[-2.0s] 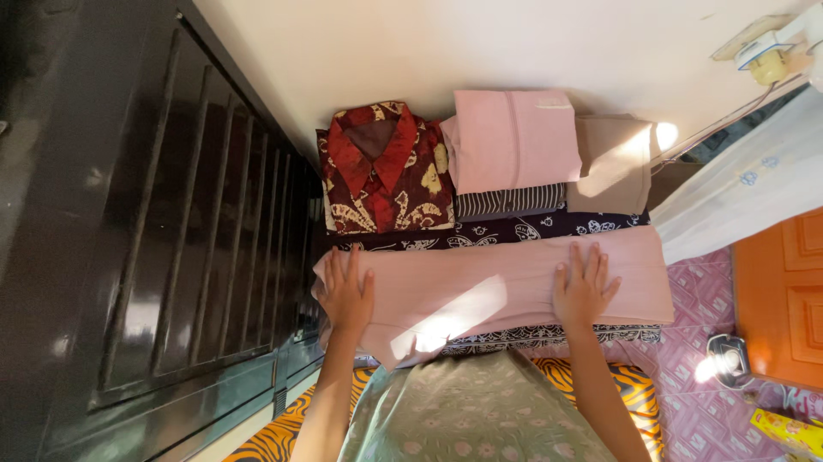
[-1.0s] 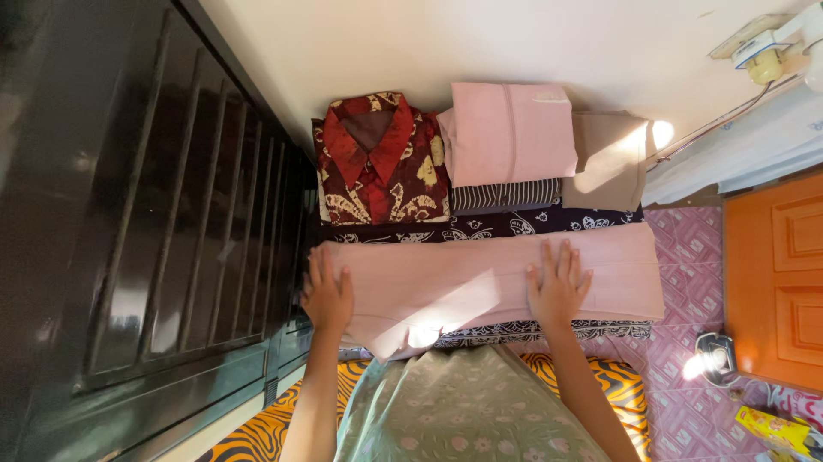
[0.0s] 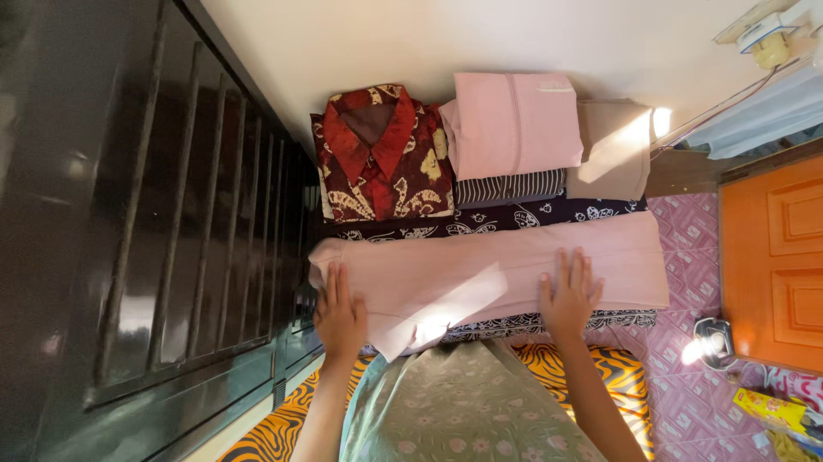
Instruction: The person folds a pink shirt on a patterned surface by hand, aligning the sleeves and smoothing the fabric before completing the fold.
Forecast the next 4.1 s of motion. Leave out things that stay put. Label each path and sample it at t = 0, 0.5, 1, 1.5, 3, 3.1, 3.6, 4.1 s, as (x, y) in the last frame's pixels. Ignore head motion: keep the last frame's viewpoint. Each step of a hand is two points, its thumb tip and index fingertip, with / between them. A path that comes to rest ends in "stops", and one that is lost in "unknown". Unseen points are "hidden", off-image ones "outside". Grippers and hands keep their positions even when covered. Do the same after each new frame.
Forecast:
left hand: (359, 298)/(341, 266) (444, 302)/(442, 266) (361, 266)/(334, 240) (463, 276)/(448, 242) (486, 277)/(483, 242) (491, 276)/(484, 241) (548, 290)/(546, 254) (469, 294)/(442, 269)
right hand: (544, 276)/(562, 249) (439, 279)/(446, 249) (553, 261)/(568, 237) (476, 279)/(480, 260) (661, 234)/(663, 217) (657, 233)/(671, 218) (588, 274)/(594, 240) (648, 261)/(668, 246)

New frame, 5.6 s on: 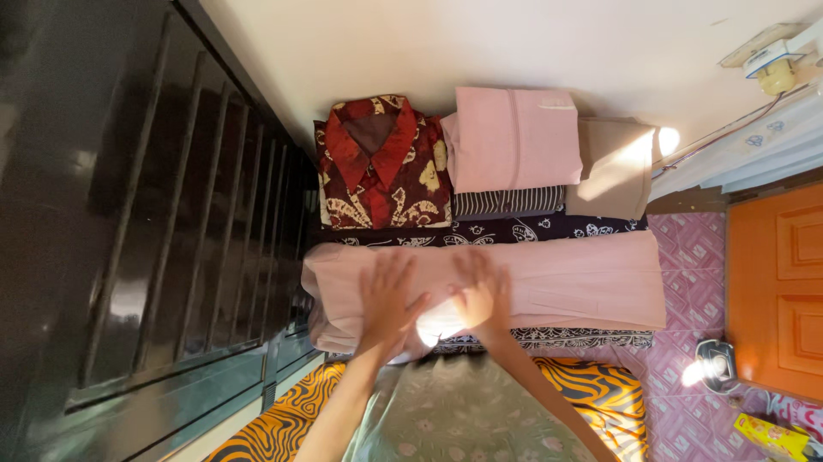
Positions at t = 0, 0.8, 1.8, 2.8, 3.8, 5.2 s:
left hand: (425, 297)/(410, 260) (435, 303)/(432, 271) (437, 315)/(437, 285) (446, 322)/(443, 286) (498, 302)/(483, 265) (524, 291)/(517, 260)
right hand: (450, 291)/(460, 258) (452, 285)/(461, 257) (453, 286)/(467, 259) (447, 318)/(444, 283) (542, 283)/(556, 256) (596, 282)/(609, 251)

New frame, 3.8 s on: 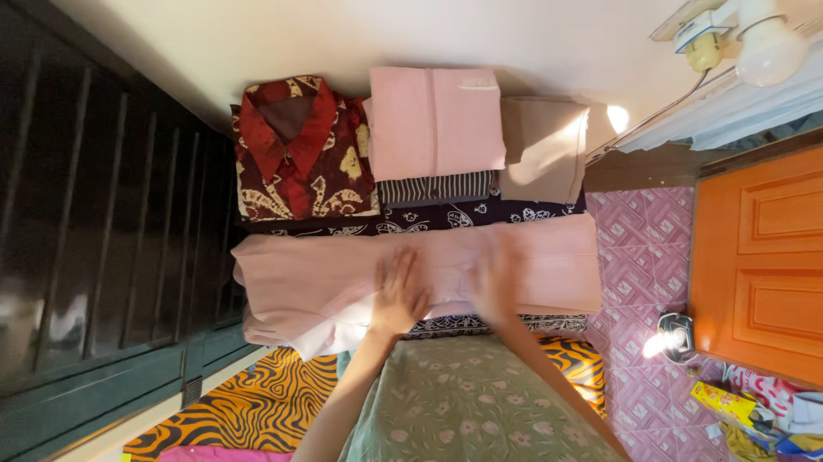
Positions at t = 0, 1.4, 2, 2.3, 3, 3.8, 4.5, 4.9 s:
left hand: (425, 288)/(409, 251) (452, 276)/(445, 245) (474, 282)/(470, 254) (436, 283)/(431, 251) (477, 299)/(470, 261) (497, 291)/(491, 254) (339, 269)/(314, 242) (431, 294)/(426, 257)
right hand: (471, 267)/(483, 239) (527, 264)/(540, 232) (498, 274)/(505, 249) (514, 281)/(521, 248) (482, 294)/(486, 260) (512, 266)/(524, 239) (576, 238)/(595, 218) (422, 281)/(420, 250)

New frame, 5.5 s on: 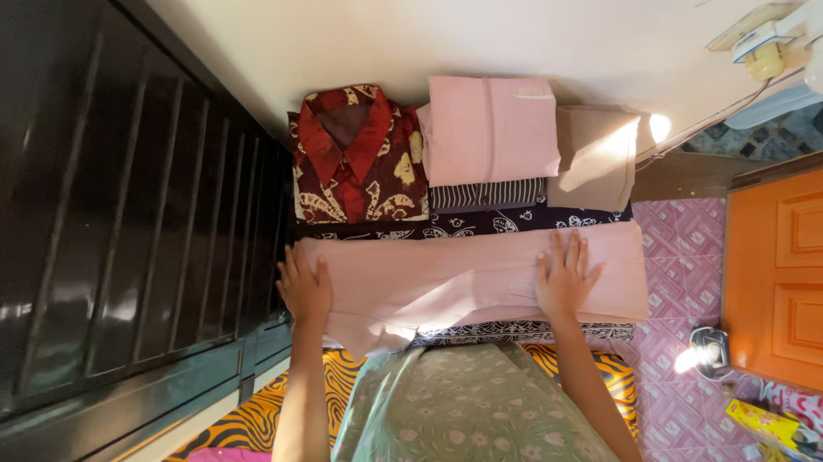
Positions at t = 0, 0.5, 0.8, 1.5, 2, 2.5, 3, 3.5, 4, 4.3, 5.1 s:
left hand: (323, 259)/(297, 241) (427, 320)/(419, 284) (344, 281)/(318, 253) (428, 331)/(426, 290) (326, 273)/(300, 247) (429, 289)/(418, 252) (342, 249)/(309, 233) (497, 299)/(487, 264) (484, 289)/(469, 252) (480, 283)/(470, 253) (466, 289)/(447, 257)
right hand: (541, 255)/(555, 231) (428, 302)/(427, 272) (514, 281)/(531, 253) (427, 307)/(428, 277) (547, 287)/(564, 265) (434, 277)/(434, 246) (600, 250)/(620, 227) (499, 280)/(500, 249) (619, 247)/(635, 223) (580, 257)/(601, 229) (630, 264)/(644, 241)

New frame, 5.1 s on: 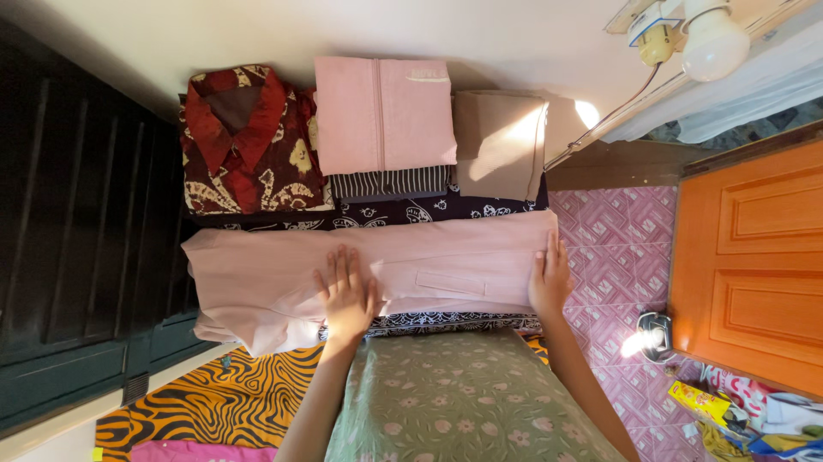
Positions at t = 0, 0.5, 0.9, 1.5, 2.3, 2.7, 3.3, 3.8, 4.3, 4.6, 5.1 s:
left hand: (370, 282)/(350, 251) (433, 282)/(425, 244) (434, 281)/(426, 244) (420, 285)/(417, 247) (316, 270)/(299, 240) (256, 264)/(233, 233) (315, 278)/(298, 245) (331, 282)/(322, 245) (380, 277)/(366, 243) (382, 275)/(373, 239) (388, 274)/(378, 239)
right hand: (535, 252)/(549, 229) (444, 263)/(450, 230) (540, 227)/(551, 209) (431, 268)/(435, 236) (343, 266)/(348, 233) (376, 259)/(384, 228) (357, 271)/(357, 241) (468, 263)/(481, 234) (393, 261)/(400, 244) (416, 253)/(423, 222) (542, 233)/(558, 219)

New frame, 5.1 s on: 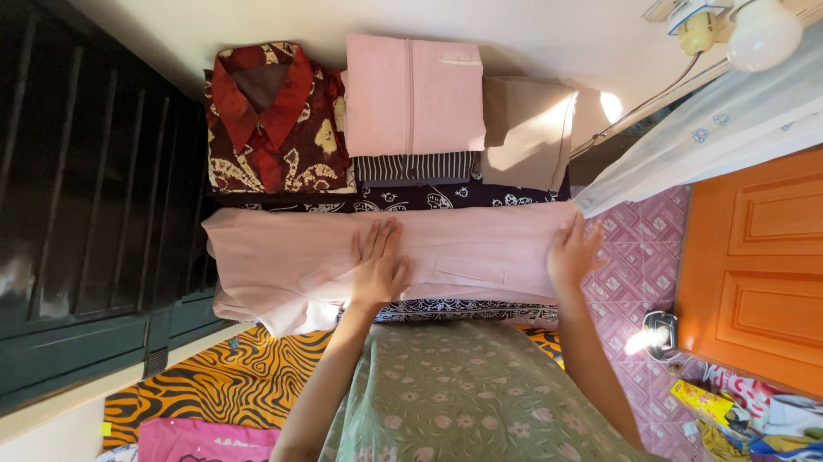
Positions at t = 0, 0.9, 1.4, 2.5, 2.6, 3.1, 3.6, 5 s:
pink long-sleeved shirt: (396, 257) (396, 257) (386, 253) (381, 251) (378, 252) (374, 258) (381, 258) (412, 249)
left hand: (406, 261)/(397, 225) (299, 297)/(248, 297) (308, 338)/(311, 327) (287, 330)/(284, 321) (266, 327)/(266, 316) (244, 280)/(256, 272) (265, 241)/(298, 236) (265, 217)/(241, 217)
right hand: (561, 225)/(576, 212) (567, 254)/(586, 238) (391, 277)/(383, 275) (364, 266)/(351, 257) (363, 269)/(349, 259) (266, 367)/(271, 309) (443, 266)/(446, 258) (576, 244)/(602, 230)

